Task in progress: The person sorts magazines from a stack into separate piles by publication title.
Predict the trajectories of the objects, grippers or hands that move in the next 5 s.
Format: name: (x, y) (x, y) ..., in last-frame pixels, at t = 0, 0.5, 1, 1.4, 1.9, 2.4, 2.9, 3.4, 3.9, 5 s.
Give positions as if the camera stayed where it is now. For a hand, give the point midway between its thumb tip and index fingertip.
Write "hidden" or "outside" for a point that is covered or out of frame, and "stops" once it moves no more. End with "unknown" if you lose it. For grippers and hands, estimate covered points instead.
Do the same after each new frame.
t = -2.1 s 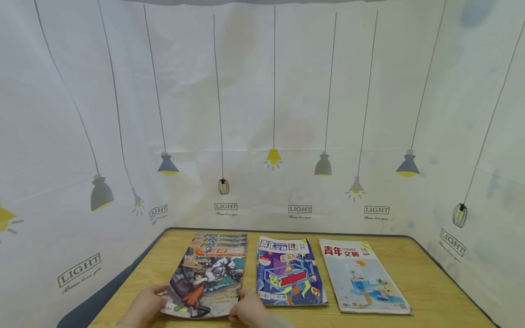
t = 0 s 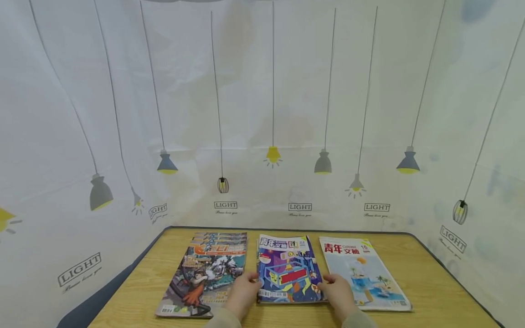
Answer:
purple illustrated magazine: (289, 269) (288, 269) (289, 269) (289, 269) (289, 269) (288, 266) (288, 267) (291, 265) (305, 261) (361, 278)
left hand: (260, 272) (260, 281) (261, 279) (263, 279) (263, 278) (262, 278) (260, 278) (262, 278) (279, 276) (338, 291)
right hand: (318, 276) (317, 281) (316, 284) (317, 283) (318, 283) (317, 281) (316, 277) (320, 279) (336, 276) (397, 293)

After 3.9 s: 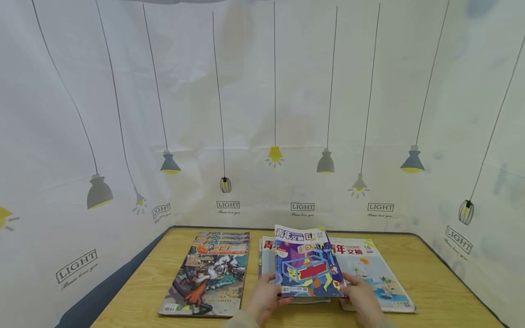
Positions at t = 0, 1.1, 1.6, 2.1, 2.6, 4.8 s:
purple illustrated magazine: (307, 261) (364, 279) stops
white and light blue magazine with red title: (269, 264) (269, 264) (269, 264) (269, 264) (269, 264) (295, 269)
left hand: (281, 276) (340, 291) (345, 298) (342, 300) (329, 288) (264, 276)
right hand: (339, 276) (401, 294) (403, 296) (404, 298) (391, 285) (320, 284)

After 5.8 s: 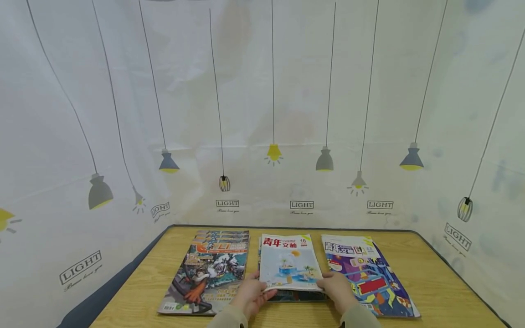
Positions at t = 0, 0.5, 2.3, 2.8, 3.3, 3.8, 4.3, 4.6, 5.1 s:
white and light blue magazine with red title: (290, 262) (293, 264) (371, 283) stops
left hand: (264, 272) (265, 274) (352, 301) (350, 307) (321, 292) (281, 271) (263, 270) (264, 275) (263, 279)

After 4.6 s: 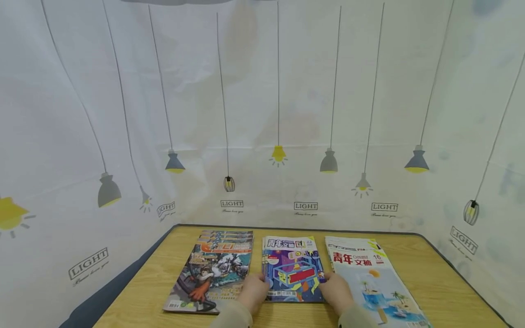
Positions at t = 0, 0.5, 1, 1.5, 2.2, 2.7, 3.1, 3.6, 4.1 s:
purple illustrated magazine: (294, 269) (293, 269) (294, 269) (294, 269) (294, 265) (295, 265) (295, 267) (300, 263) (325, 270)
left hand: (268, 275) (266, 279) (266, 277) (269, 275) (268, 274) (267, 274) (266, 275) (272, 273) (298, 280)
right hand: (320, 277) (319, 281) (320, 282) (319, 281) (321, 277) (324, 274) (324, 279) (328, 274) (358, 280)

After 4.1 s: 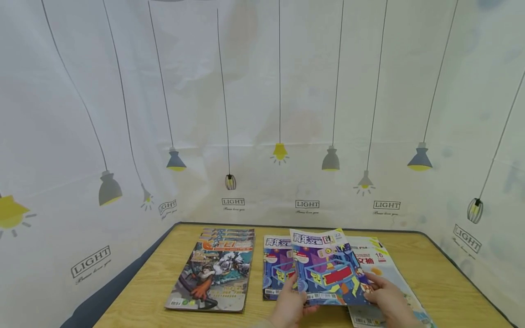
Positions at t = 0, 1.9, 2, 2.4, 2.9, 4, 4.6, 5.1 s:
purple illustrated magazine: (327, 268) (380, 290) stops
purple illustrated magazine: (282, 268) (282, 268) (282, 268) (282, 268) (282, 268) (294, 269) stops
left hand: (300, 278) (351, 304) (348, 301) (300, 267) (271, 261) (266, 271) stops

